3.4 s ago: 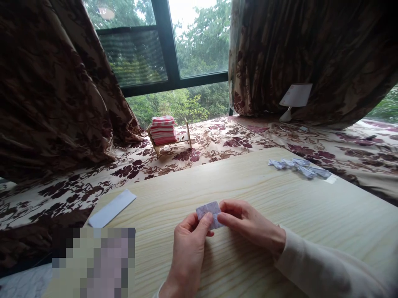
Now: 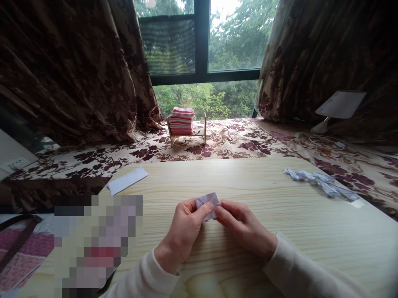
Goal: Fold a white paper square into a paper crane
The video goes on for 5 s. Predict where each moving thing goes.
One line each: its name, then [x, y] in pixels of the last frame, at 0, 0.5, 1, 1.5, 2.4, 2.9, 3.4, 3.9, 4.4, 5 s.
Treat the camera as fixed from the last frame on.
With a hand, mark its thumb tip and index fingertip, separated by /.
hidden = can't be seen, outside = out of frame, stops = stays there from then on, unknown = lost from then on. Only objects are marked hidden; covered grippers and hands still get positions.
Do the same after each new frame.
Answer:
left hand: [216, 203]/[218, 208] [212, 198]/[213, 203] [212, 199]/[213, 207] [213, 207]/[211, 218] [210, 210]/[208, 220] [211, 209]/[209, 218] [211, 209]/[210, 216] [212, 203]/[212, 214] [211, 201]/[214, 212] [210, 199]/[211, 210]
right hand: [214, 207]/[218, 223] [218, 209]/[216, 200] [217, 209]/[216, 208] [217, 208]/[219, 214] [218, 211]/[215, 216] [218, 213]/[217, 222] [217, 215]/[214, 220] [218, 213]/[211, 214] [211, 205]/[211, 217] [215, 205]/[214, 219]

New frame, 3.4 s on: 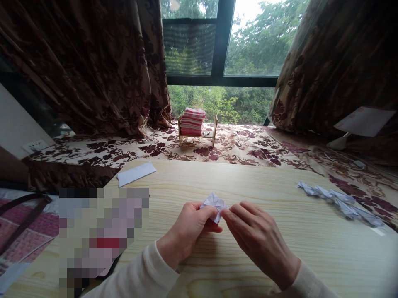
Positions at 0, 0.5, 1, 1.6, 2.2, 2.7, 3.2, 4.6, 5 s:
left hand: [221, 212]/[220, 219] [223, 206]/[221, 217] [222, 204]/[223, 215] [221, 202]/[221, 213] [224, 206]/[225, 215] [224, 209]/[223, 221] [222, 211]/[220, 222] [223, 212]/[221, 224] [226, 210]/[220, 223]
right hand: [227, 219]/[223, 223] [228, 217]/[220, 217] [222, 207]/[220, 220] [225, 209]/[223, 222] [232, 214]/[221, 206] [231, 213]/[224, 216] [231, 214]/[224, 216] [231, 213]/[227, 216] [232, 211]/[230, 216]

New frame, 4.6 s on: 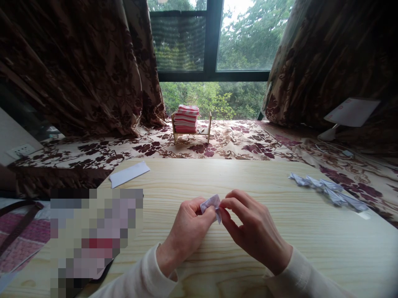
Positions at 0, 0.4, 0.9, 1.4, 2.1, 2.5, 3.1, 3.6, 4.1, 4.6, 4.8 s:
left hand: [216, 208]/[213, 220] [218, 206]/[213, 219] [218, 208]/[214, 221] [221, 211]/[220, 223] [227, 210]/[224, 219] [219, 201]/[218, 212] [228, 209]/[227, 211] [221, 204]/[220, 209] [220, 205]/[224, 207] [219, 204]/[221, 209] [215, 202]/[217, 209]
right hand: [224, 208]/[219, 212] [224, 206]/[223, 211] [221, 207]/[224, 216] [223, 201]/[234, 220] [220, 207]/[225, 222] [214, 208]/[220, 226] [221, 199]/[229, 214] [218, 202]/[220, 210] [221, 203]/[220, 200] [221, 206]/[220, 210] [220, 207]/[219, 211]

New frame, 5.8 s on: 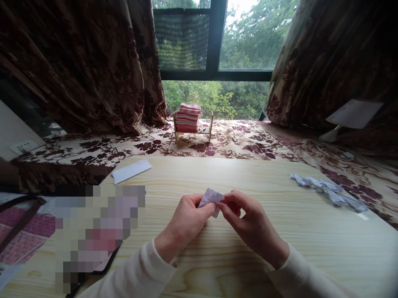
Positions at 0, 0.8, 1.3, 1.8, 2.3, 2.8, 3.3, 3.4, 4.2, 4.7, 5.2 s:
small folded white paper square: [211, 201] [211, 202] [210, 204] [210, 201] [211, 201] [213, 199] [211, 201] [210, 201] [213, 207] stops
left hand: [218, 206]/[220, 213] [215, 207]/[214, 215] [219, 202]/[215, 214] [216, 200]/[218, 211] [218, 201]/[222, 208] [217, 194]/[221, 202] [218, 198]/[220, 206] [218, 198]/[219, 205] [219, 203]/[220, 213] [213, 210]/[216, 216] [217, 203]/[217, 213]
right hand: [222, 206]/[220, 209] [224, 207]/[217, 212] [223, 207]/[218, 212] [218, 200]/[219, 213] [217, 200]/[220, 215] [219, 198]/[225, 215] [228, 198]/[225, 205] [232, 198]/[225, 193] [226, 204]/[217, 199] [226, 210]/[216, 204] [227, 207]/[216, 204]

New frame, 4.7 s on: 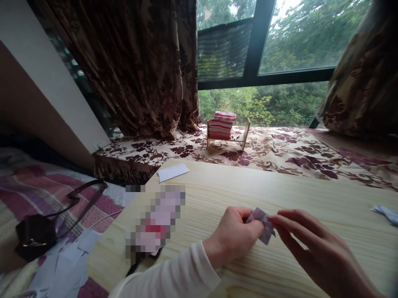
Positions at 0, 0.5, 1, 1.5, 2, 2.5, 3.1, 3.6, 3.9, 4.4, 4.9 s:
small folded white paper square: [261, 225] [262, 222] [262, 224] [264, 223] [263, 225] [266, 225] [271, 237] [267, 217] [268, 219] [275, 227] [278, 234]
left hand: [264, 226]/[268, 234] [270, 219]/[269, 231] [267, 220]/[265, 234] [270, 224]/[267, 240] [273, 225]/[273, 244] [274, 225]/[267, 240] [284, 231]/[276, 240] [276, 217]/[283, 221] [281, 220]/[284, 223] [293, 228]/[294, 233] [290, 230]/[284, 245]
right hand: [280, 229]/[268, 220] [281, 226]/[269, 220] [280, 225]/[270, 224] [278, 224]/[275, 229] [276, 222]/[279, 231] [279, 220]/[281, 237] [281, 220]/[287, 240] [280, 217]/[284, 234] [278, 216]/[283, 233] [281, 216]/[279, 226] [279, 215]/[285, 234]

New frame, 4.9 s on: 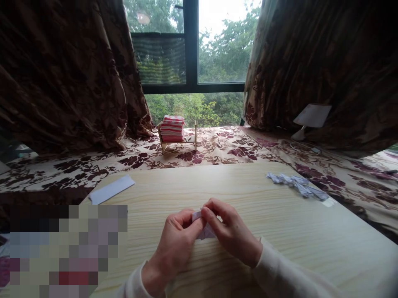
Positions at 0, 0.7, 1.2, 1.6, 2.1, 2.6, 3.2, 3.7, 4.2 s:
small folded white paper square: [203, 224] [204, 211] [206, 219] [205, 228] [200, 214] [202, 220] [207, 226] [197, 210] [195, 214]
left hand: [211, 218]/[208, 232] [209, 217]/[210, 229] [211, 218]/[218, 222] [208, 225]/[211, 238] [206, 212]/[210, 210] [207, 218]/[213, 223] [211, 221]/[214, 229] [203, 211]/[205, 214] [206, 213]/[208, 214]

